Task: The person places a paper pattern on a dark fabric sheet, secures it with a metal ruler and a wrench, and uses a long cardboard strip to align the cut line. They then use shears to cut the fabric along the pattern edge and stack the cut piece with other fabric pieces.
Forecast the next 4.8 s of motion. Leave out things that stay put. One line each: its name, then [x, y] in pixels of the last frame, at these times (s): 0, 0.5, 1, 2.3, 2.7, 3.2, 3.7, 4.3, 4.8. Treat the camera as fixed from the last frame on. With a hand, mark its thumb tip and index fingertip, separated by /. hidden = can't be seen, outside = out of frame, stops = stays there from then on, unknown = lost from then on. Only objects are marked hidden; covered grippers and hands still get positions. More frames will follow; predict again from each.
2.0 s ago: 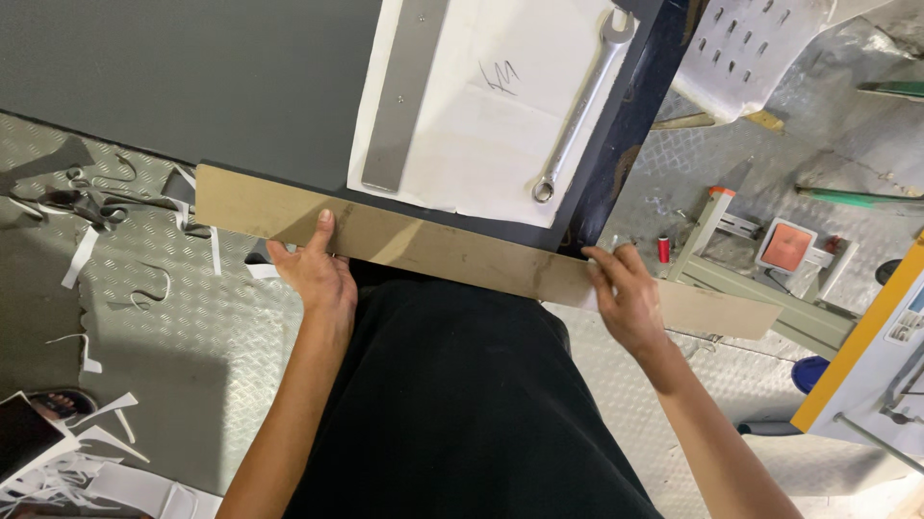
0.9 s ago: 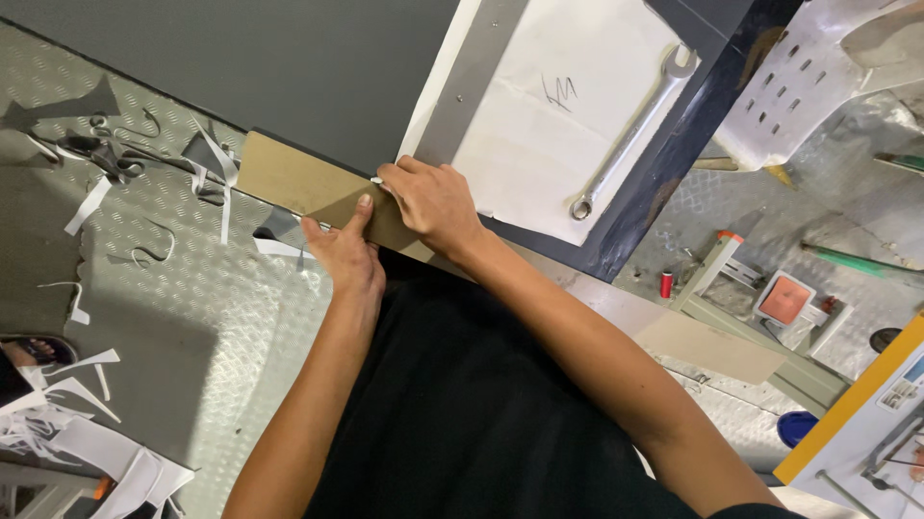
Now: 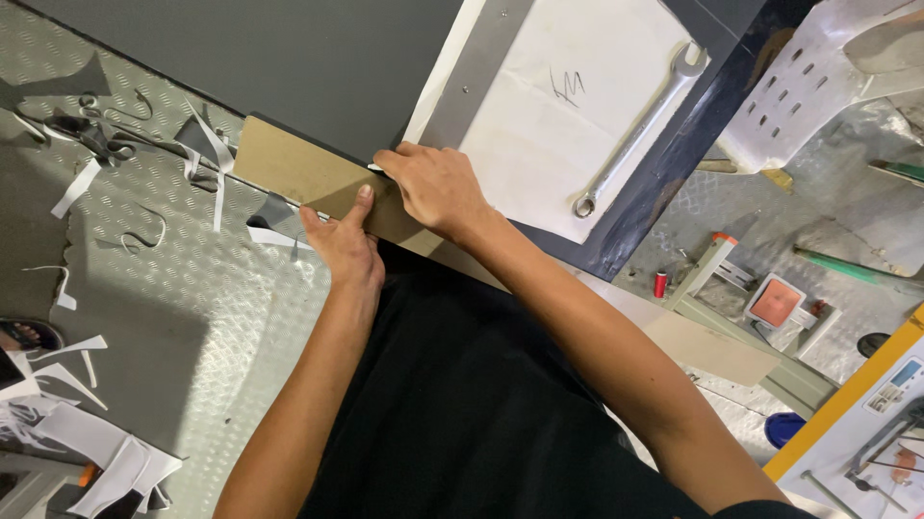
long cardboard strip: [498, 262] [505, 251] [533, 254] outside outside outside stops
white marking pencil: [375, 167] [536, 239] [653, 260] outside outside outside hidden hidden hidden
black tailor's shears: hidden hidden hidden outside outside hidden hidden [556, 140] [603, 302]
left hand: [368, 189]/[323, 182] [370, 182]/[320, 171] [361, 184]/[318, 165] outside outside unknown
right hand: [400, 176]/[383, 165] [566, 261]/[547, 243] [648, 285]/[634, 257] outside outside [704, 71]/[716, 51] [640, 177]/[647, 164] [531, 228]/[479, 176] [624, 366]/[587, 337]

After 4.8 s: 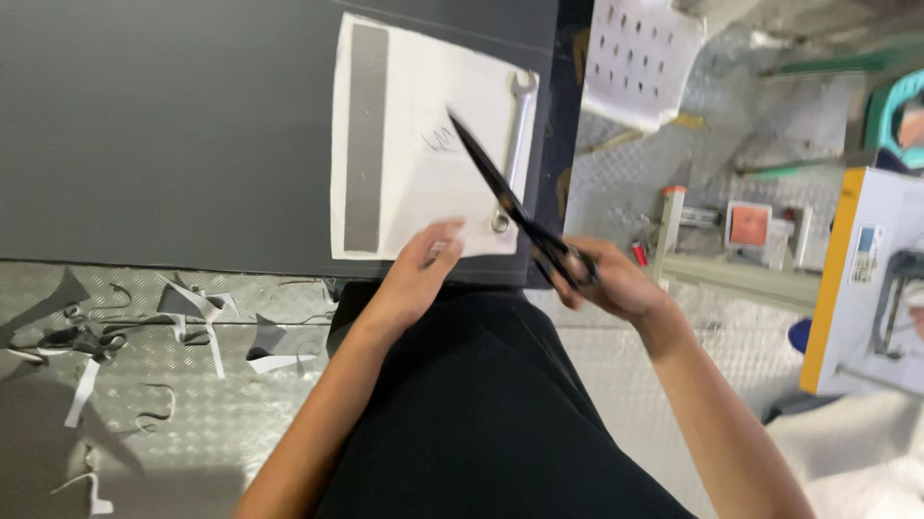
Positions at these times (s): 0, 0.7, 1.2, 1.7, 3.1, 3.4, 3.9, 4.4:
black tailor's shears: [520, 213] [585, 288] [592, 296] [575, 299] [520, 302] [494, 307] [452, 314] [433, 312]
left hand: [461, 249]/[464, 230] [503, 314]/[503, 309] [506, 309]/[504, 308] [504, 309]/[509, 315] [519, 317]/[518, 326] [525, 322]/[522, 330] [531, 329]/[526, 325] [535, 332]/[531, 325]
right hand: [572, 261]/[543, 263] [642, 292]/[610, 293] [645, 293]/[621, 298] [621, 300]/[593, 295] [551, 297]/[530, 294] [531, 301]/[513, 297] [488, 310]/[472, 307] [467, 303]/[450, 300]

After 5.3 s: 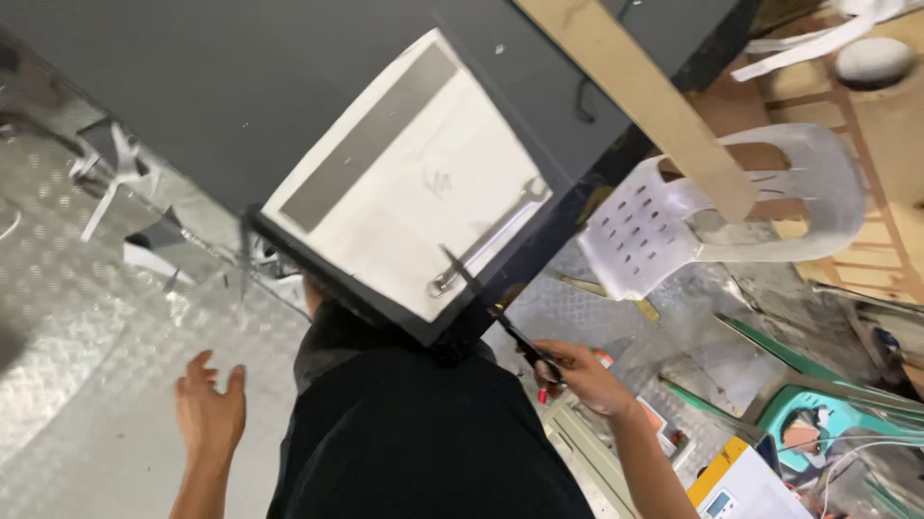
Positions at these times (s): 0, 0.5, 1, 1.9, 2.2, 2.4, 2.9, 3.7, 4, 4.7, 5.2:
black tailor's shears: [501, 317] [611, 261] [613, 237] [593, 223] [586, 212] [582, 204] [564, 177] [520, 111] [515, 103] [605, 198] [425, 273]
left hand: [248, 362]/[222, 347] [506, 185]/[515, 162] [520, 183]/[529, 157] [520, 187]/[531, 158] [521, 192]/[533, 163] [519, 193]/[533, 162] [518, 198]/[529, 166] [514, 206]/[526, 172] [511, 205]/[523, 171] [518, 181]/[528, 152] [314, 204]/[339, 188]
right hand: [536, 363]/[521, 348] [648, 301]/[619, 295] [648, 273]/[627, 264] [631, 262]/[613, 250] [622, 251]/[603, 237] [616, 248]/[599, 235] [590, 210]/[573, 195] [558, 160]/[541, 153] [551, 149]/[533, 144] [622, 254]/[588, 242] [426, 326]/[409, 309]

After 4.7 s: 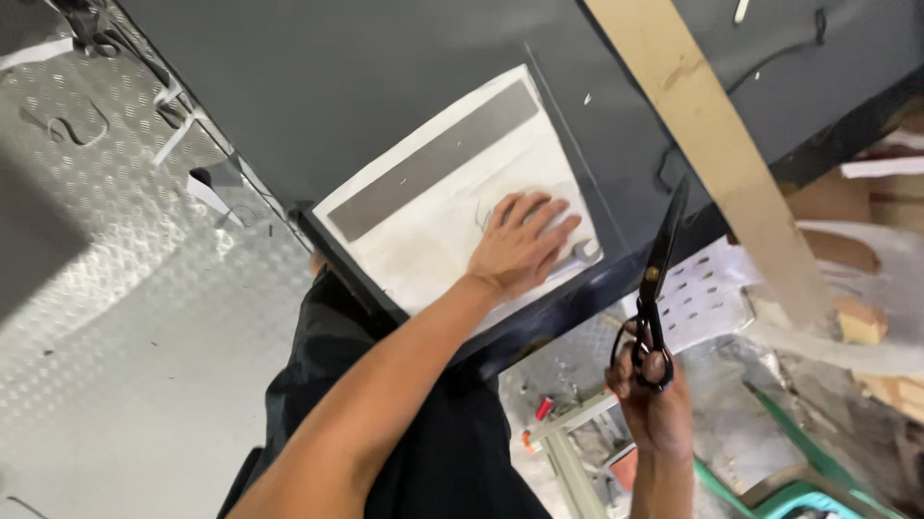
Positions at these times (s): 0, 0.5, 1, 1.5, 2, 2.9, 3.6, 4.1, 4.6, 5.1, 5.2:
black tailor's shears: [653, 285] [442, 330] [307, 303] [313, 281] [318, 278] [318, 259] [335, 227] [347, 206] [368, 184] [395, 160] [397, 155]
left hand: [557, 247]/[573, 220] [336, 251]/[363, 238] [320, 183]/[353, 195] [319, 176]/[343, 187] [323, 169]/[349, 184] [318, 162]/[347, 184] [306, 159]/[332, 184] [310, 162]/[331, 184] [308, 169]/[328, 186] [305, 170]/[319, 185] [304, 170]/[318, 185]
right hand: [659, 358]/[625, 326] [431, 394]/[420, 362] [278, 348]/[280, 327] [274, 310]/[294, 297] [275, 310]/[295, 298] [276, 286]/[298, 274] [282, 259]/[309, 250] [298, 235]/[320, 227] [319, 216]/[332, 207] [345, 188]/[355, 178] [346, 186]/[356, 175]

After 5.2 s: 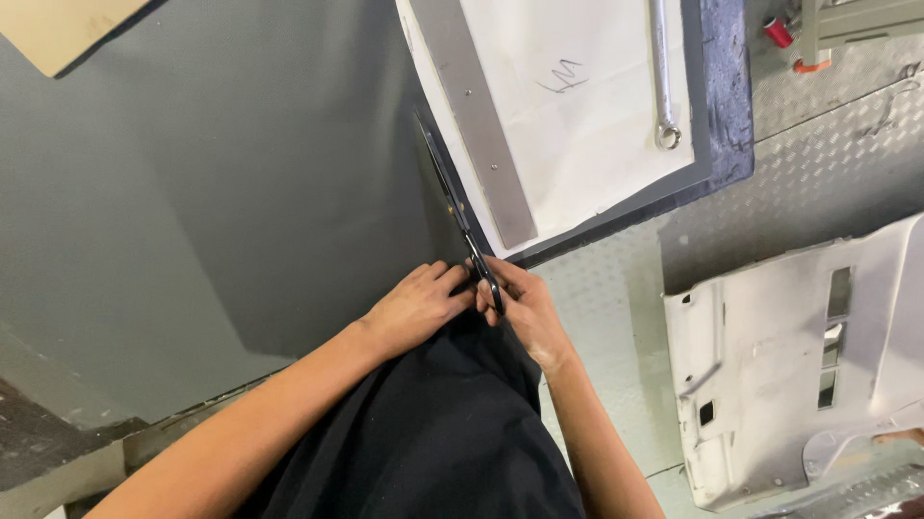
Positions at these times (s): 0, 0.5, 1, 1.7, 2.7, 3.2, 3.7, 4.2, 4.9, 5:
black tailor's shears: [459, 216] [440, 185] [422, 149] [400, 101] [684, 96] outside outside outside stops
metal ruler: [479, 127] [479, 127] [479, 127] [479, 127] [479, 127] [464, 95] [477, 87] [497, 98] outside outside
silver wrench: [663, 66] [663, 66] [663, 66] [663, 66] [663, 66] [663, 66] [663, 66] [625, 57] outside outside
left hand: [450, 306]/[465, 296] [452, 311]/[470, 298] [446, 310]/[467, 291] [436, 307]/[451, 299] [469, 190]/[454, 149] [486, 136]/[411, 108] [473, 144]/[437, 118] [480, 140]/[452, 121] [268, 55]/[227, 46] [297, 72]/[254, 50]
right hand: [480, 281]/[467, 262] [461, 253]/[450, 234] [438, 220]/[430, 202] [407, 189]/[403, 168] [659, 170]/[658, 138] outside outside [628, 86]/[649, 16] outside outside

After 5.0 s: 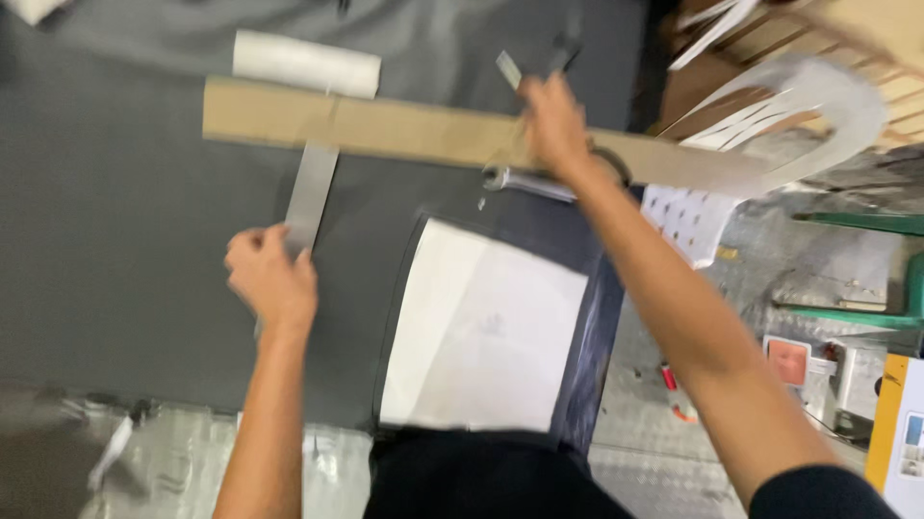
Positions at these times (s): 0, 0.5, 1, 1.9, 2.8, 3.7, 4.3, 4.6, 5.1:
white marking pencil: [510, 69] hidden hidden hidden [529, 382] [463, 413] [467, 403] [463, 407] [489, 405]
metal ruler: [300, 223] [289, 258] [289, 258] [289, 258] [289, 258] hidden hidden hidden hidden
white paper pattern: [482, 332] [482, 332] [494, 330] [377, 342] [314, 324] [287, 371] stops
dark gray fabric panel: [485, 334] [485, 334] [496, 330] [384, 330] [412, 343] stops
left hand: [312, 257]/[291, 234] [431, 381]/[387, 350] [427, 361]/[396, 344] [337, 407]/[275, 403] [239, 355]/[245, 373] [450, 424]/[447, 374] [452, 422]/[451, 373] [450, 424]/[448, 374] [447, 422]/[439, 378]
right hand: [534, 118]/[526, 94] [495, 62]/[497, 55] [563, 243]/[561, 222] [520, 313]/[529, 289] [526, 394]/[520, 375] [471, 412]/[462, 409] [475, 405]/[471, 404] [469, 409]/[466, 406] [496, 407]/[492, 399]

